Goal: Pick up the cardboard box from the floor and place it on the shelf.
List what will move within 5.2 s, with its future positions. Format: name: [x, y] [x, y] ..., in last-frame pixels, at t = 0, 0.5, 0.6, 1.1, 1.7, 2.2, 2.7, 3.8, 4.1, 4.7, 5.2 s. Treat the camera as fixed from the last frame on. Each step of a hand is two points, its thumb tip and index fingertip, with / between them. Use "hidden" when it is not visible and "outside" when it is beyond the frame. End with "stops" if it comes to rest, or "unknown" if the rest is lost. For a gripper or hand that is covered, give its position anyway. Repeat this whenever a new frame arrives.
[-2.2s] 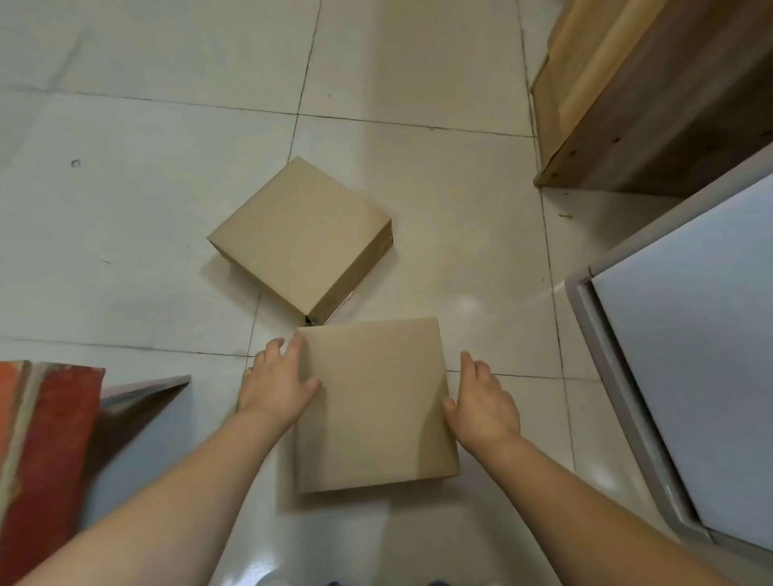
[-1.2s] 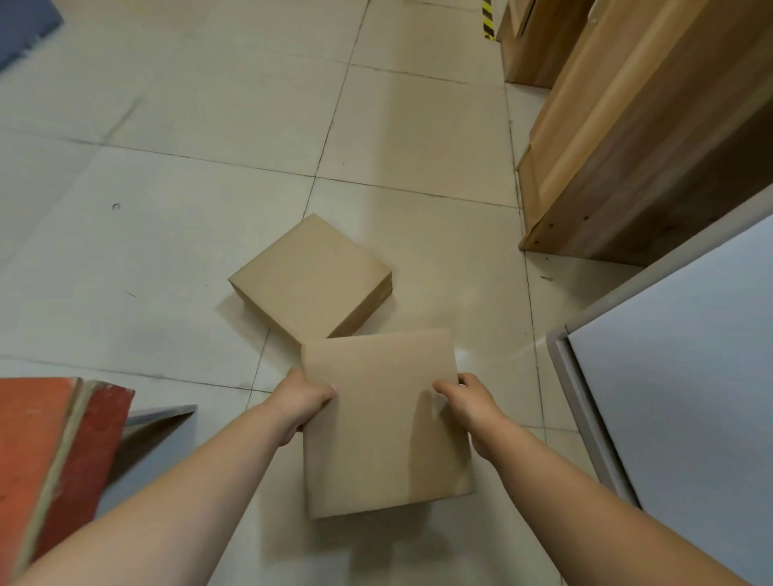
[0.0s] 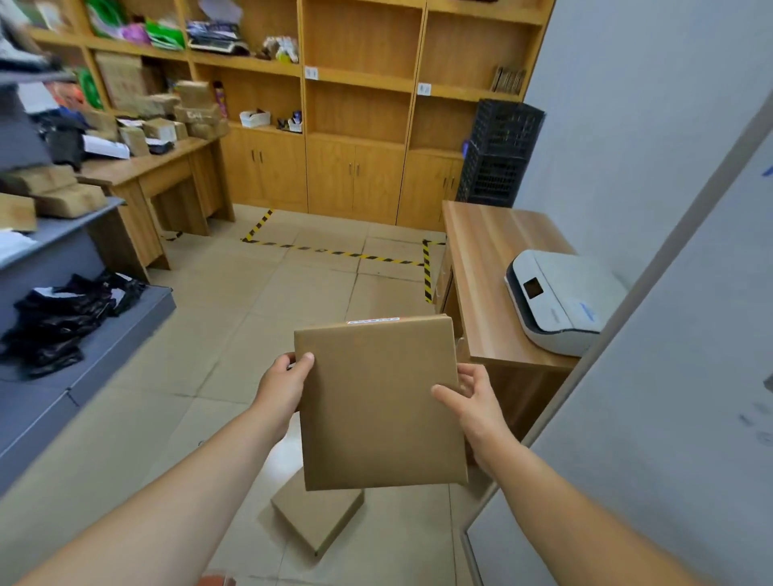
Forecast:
cardboard box with red sticker and 菏泽 label: [380, 402] [379, 371] [379, 360] [381, 347] [369, 324] [361, 283] [374, 245] [412, 165] [384, 139] [350, 115] [344, 98]
left hand: [308, 353]/[308, 354] [308, 313]/[307, 313] [310, 327]/[303, 304] [306, 357]/[317, 311] [295, 358]/[284, 305] [287, 349]/[271, 290] [312, 308]/[304, 251] [381, 202]/[368, 172] [358, 171]/[358, 148] [332, 142]/[330, 124] [330, 120]/[326, 104]
right hand: [433, 386]/[449, 368] [475, 324]/[459, 342] [477, 324]/[462, 348] [475, 319]/[465, 355] [428, 368]/[435, 366] [420, 363]/[433, 326] [423, 314]/[444, 270] [441, 204]/[442, 181] [411, 172]/[411, 154] [373, 142]/[372, 129] [362, 120]/[361, 109]

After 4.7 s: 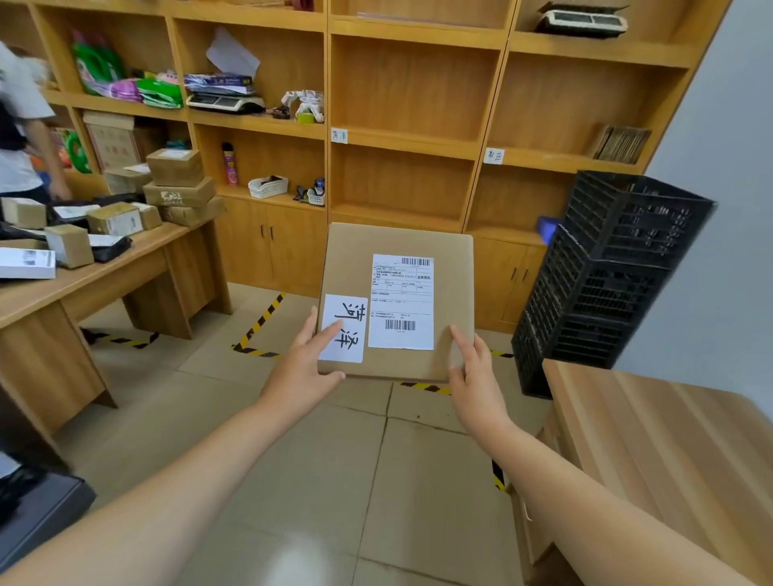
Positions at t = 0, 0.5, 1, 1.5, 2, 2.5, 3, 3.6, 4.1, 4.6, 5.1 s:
cardboard box with red sticker and 菏泽 label: [396, 302] [381, 215] [346, 182] [338, 162] [351, 144] [352, 137] [345, 115] [344, 110] stops
left hand: [342, 371]/[341, 317] [351, 254]/[345, 222] [322, 213]/[320, 190] [316, 184]/[316, 165] [333, 161]/[331, 143] [336, 154]/[335, 140] [331, 134]/[330, 120] [332, 120]/[335, 115] [333, 118]/[337, 109] stops
right hand: [455, 365]/[453, 325] [418, 252]/[416, 229] [373, 211]/[373, 196] [359, 188]/[360, 176] [368, 167]/[369, 156] [369, 156]/[369, 147] [359, 135]/[360, 126] [352, 122]/[358, 116] [356, 115]/[360, 112] [359, 117]/[362, 111] [361, 123]/[366, 109]

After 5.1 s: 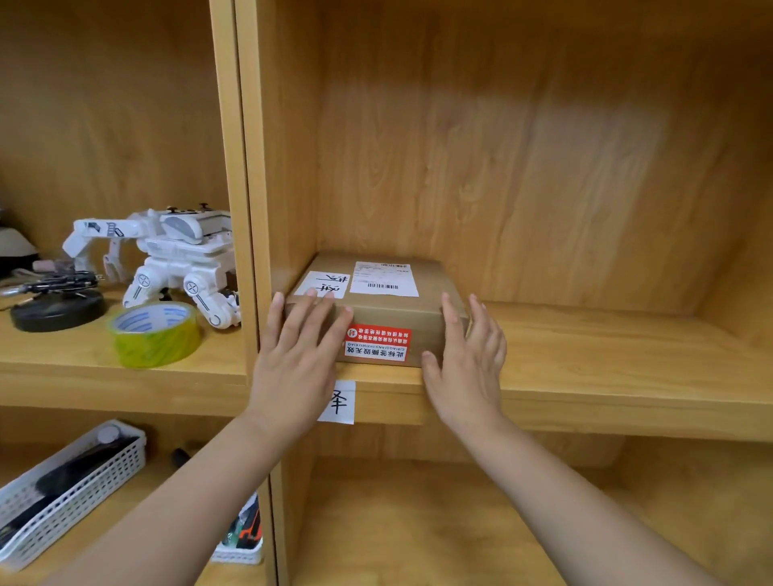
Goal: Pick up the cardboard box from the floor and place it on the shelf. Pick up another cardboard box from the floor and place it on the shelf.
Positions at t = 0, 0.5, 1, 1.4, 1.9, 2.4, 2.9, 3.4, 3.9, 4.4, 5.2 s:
cardboard box with red sticker and 菏泽 label: [377, 307] [355, 319] [355, 319] hidden hidden hidden hidden hidden hidden hidden hidden
left hand: [327, 353]/[339, 307] [403, 441]/[432, 402] outside unknown
right hand: [429, 353]/[448, 295] [489, 482]/[509, 412] outside unknown

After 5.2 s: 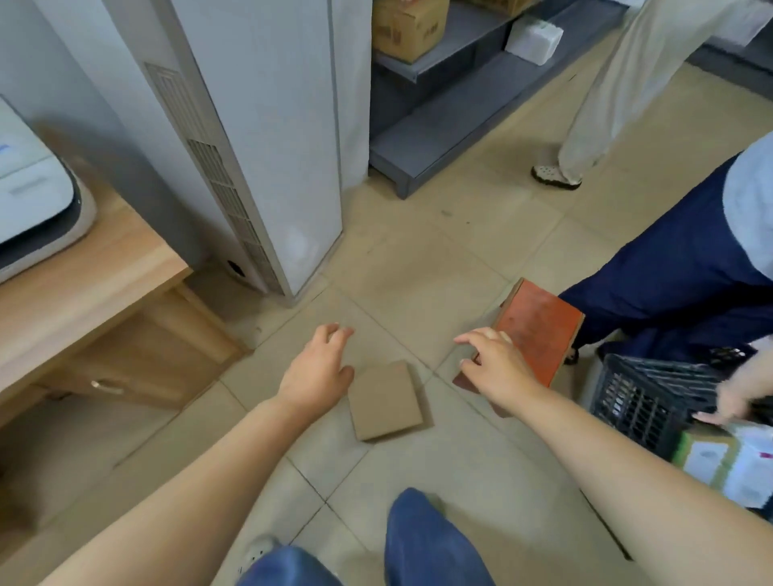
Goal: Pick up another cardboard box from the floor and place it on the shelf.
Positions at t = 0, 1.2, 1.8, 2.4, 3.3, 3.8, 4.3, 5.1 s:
cardboard box with 枣庄 label: [384, 400] [379, 400] [378, 391] [358, 338] [158, 265] [66, 232] [31, 164] outside
left hand: [348, 364]/[350, 324] [353, 418]/[351, 402] [352, 406]/[341, 389] [321, 355]/[309, 341] outside outside outside outside
right hand: [465, 358]/[455, 339] [404, 403]/[409, 392] [397, 394]/[401, 389] [394, 335]/[397, 327] [228, 185]/[243, 201] [161, 103]/[169, 188] [135, 0]/[161, 115] [49, 44]/[96, 14]

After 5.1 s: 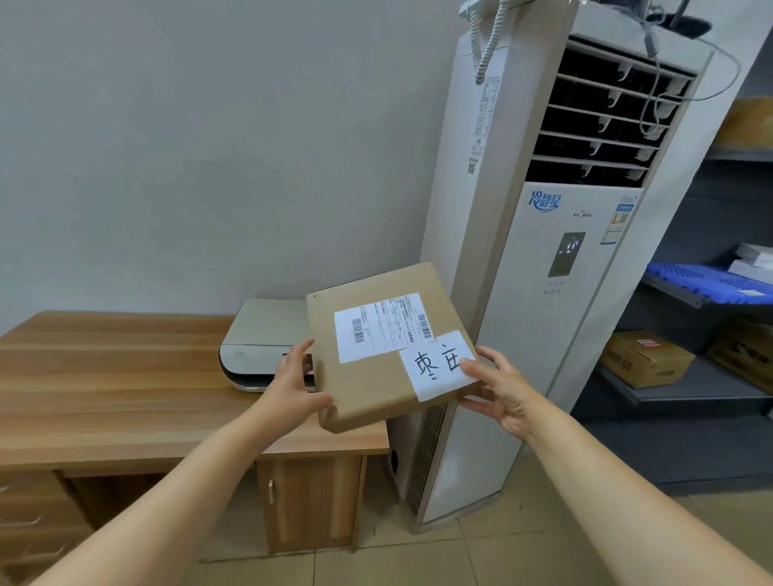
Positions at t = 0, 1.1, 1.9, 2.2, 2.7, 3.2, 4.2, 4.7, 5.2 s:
cardboard box with 枣庄 label: [390, 347] [425, 347] [347, 307] [278, 289] [92, 266] outside outside outside outside
left hand: [334, 397]/[317, 337] [376, 375]/[340, 325] [299, 353]/[258, 320] [233, 347]/[186, 305] [63, 338]/[5, 285] outside outside outside outside
right hand: [455, 367]/[470, 351] [493, 303]/[517, 282] [389, 377]/[404, 314] [319, 356]/[336, 295] [148, 328]/[165, 271] outside outside outside outside

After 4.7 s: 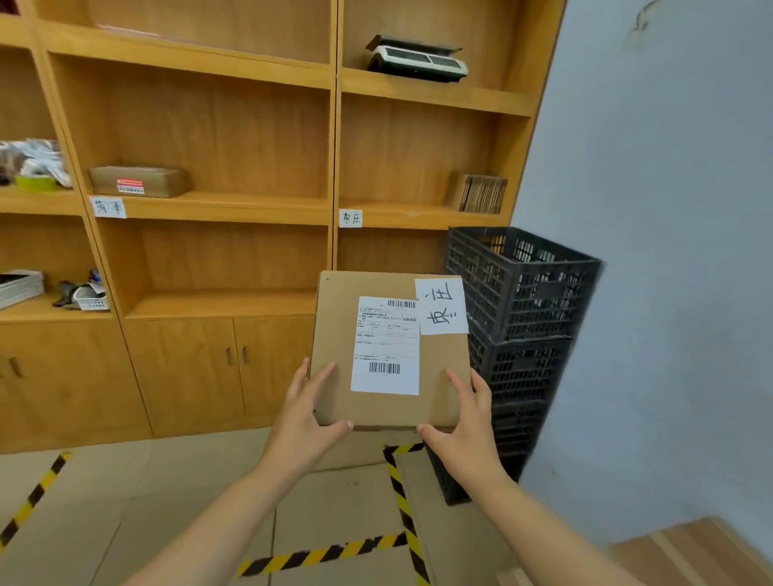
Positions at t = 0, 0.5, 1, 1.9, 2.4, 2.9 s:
cardboard box with 枣庄 label: [390, 350] [360, 294] [376, 246] [378, 206] [374, 190] [371, 186]
left hand: [353, 421]/[333, 359] [331, 343]/[320, 302] [356, 280]/[348, 250] [361, 232]/[356, 210] [361, 214]/[355, 196] [359, 199]/[357, 190]
right hand: [417, 425]/[445, 367] [378, 345]/[400, 306] [392, 283]/[407, 255] [387, 235]/[400, 215] [385, 216]/[394, 197] [384, 200]/[388, 192]

